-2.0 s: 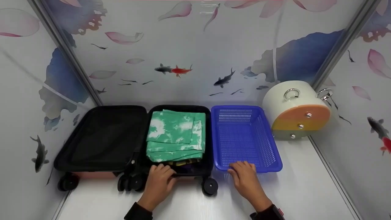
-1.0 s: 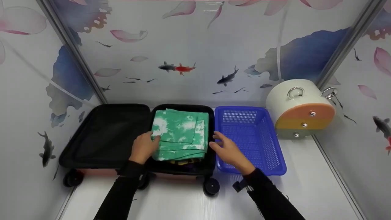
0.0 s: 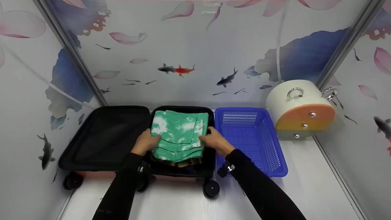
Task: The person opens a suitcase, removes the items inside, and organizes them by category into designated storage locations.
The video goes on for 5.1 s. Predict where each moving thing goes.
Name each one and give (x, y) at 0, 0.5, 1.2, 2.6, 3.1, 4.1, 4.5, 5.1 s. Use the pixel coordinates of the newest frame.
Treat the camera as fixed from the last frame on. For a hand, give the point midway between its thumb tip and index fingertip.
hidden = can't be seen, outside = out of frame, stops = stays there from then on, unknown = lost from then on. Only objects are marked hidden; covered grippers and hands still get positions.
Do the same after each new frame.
green tie-dye folded cloth: (180, 136) (181, 134) (212, 126) (243, 140) (237, 142) stops
yellow and gray camouflage cloth: (182, 163) (182, 163) (182, 163) (182, 163) (182, 163) (180, 139) stops
left hand: (158, 132) (163, 128) (195, 124) (232, 141) (188, 124) (166, 133) (167, 135) (164, 131)
right hand: (207, 133) (205, 133) (235, 121) (268, 134) (239, 124) (202, 138) (205, 135) (202, 137)

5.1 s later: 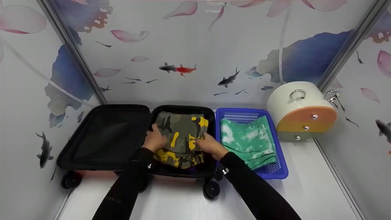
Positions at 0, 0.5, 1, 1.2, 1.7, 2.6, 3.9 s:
yellow and gray camouflage cloth: (181, 139) (180, 140) (180, 139) (181, 138) (186, 140) (217, 131) (246, 143)
left hand: (164, 131) (161, 133) (168, 131) (171, 130) (176, 125) (199, 121) (228, 144)
right hand: (203, 137) (203, 136) (201, 137) (200, 136) (207, 134) (240, 118) (268, 135)

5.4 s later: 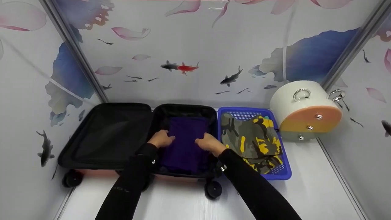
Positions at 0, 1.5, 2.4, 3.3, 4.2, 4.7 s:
purple folded cloth: (185, 144) (186, 141) (227, 129) (249, 140) (251, 135) (251, 135)
left hand: (174, 134) (180, 130) (215, 124) (239, 146) (208, 159) (199, 177)
right hand: (204, 137) (199, 134) (239, 120) (263, 131) (247, 153) (243, 173)

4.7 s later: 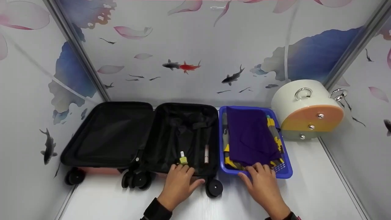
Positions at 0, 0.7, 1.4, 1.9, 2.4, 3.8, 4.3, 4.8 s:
blue plastic basket: (255, 142) (254, 139) (250, 126) (249, 121) stops
round white cosmetics organizer: (307, 110) (307, 110) (307, 110) (307, 110) (307, 110) (305, 112) (310, 120) (314, 129)
right hand: (244, 171) (241, 170) (239, 153) (239, 145) unknown

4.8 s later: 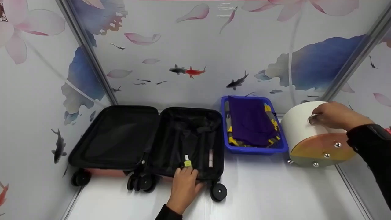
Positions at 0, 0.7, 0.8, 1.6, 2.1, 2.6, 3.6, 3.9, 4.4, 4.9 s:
round white cosmetics organizer: (318, 134) (327, 156) (325, 160) (309, 180) (296, 178) stops
orange organizer drawer: (330, 142) (330, 142) (330, 142) (330, 142) (330, 142) (330, 142) (272, 173) (271, 173) (261, 173) (257, 172)
left hand: (203, 179) (203, 179) (203, 179) (203, 179) (203, 179) (209, 178) (270, 167) (267, 167) (251, 166) (242, 160)
right hand: (313, 122) (316, 135) (315, 136) (296, 141) (285, 138) (277, 140) (279, 143) stops

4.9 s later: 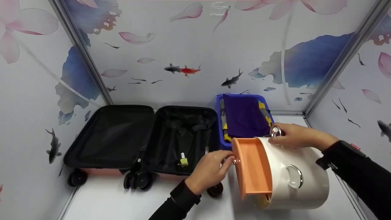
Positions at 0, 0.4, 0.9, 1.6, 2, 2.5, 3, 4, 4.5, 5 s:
black lipstick tube: hidden hidden hidden hidden (190, 138) (242, 143) (257, 151) (249, 167) (249, 167) hidden
left hand: (236, 156) (204, 145) (183, 162) (183, 160) (194, 144) (245, 134) (264, 154) (253, 142) (235, 157) (242, 162)

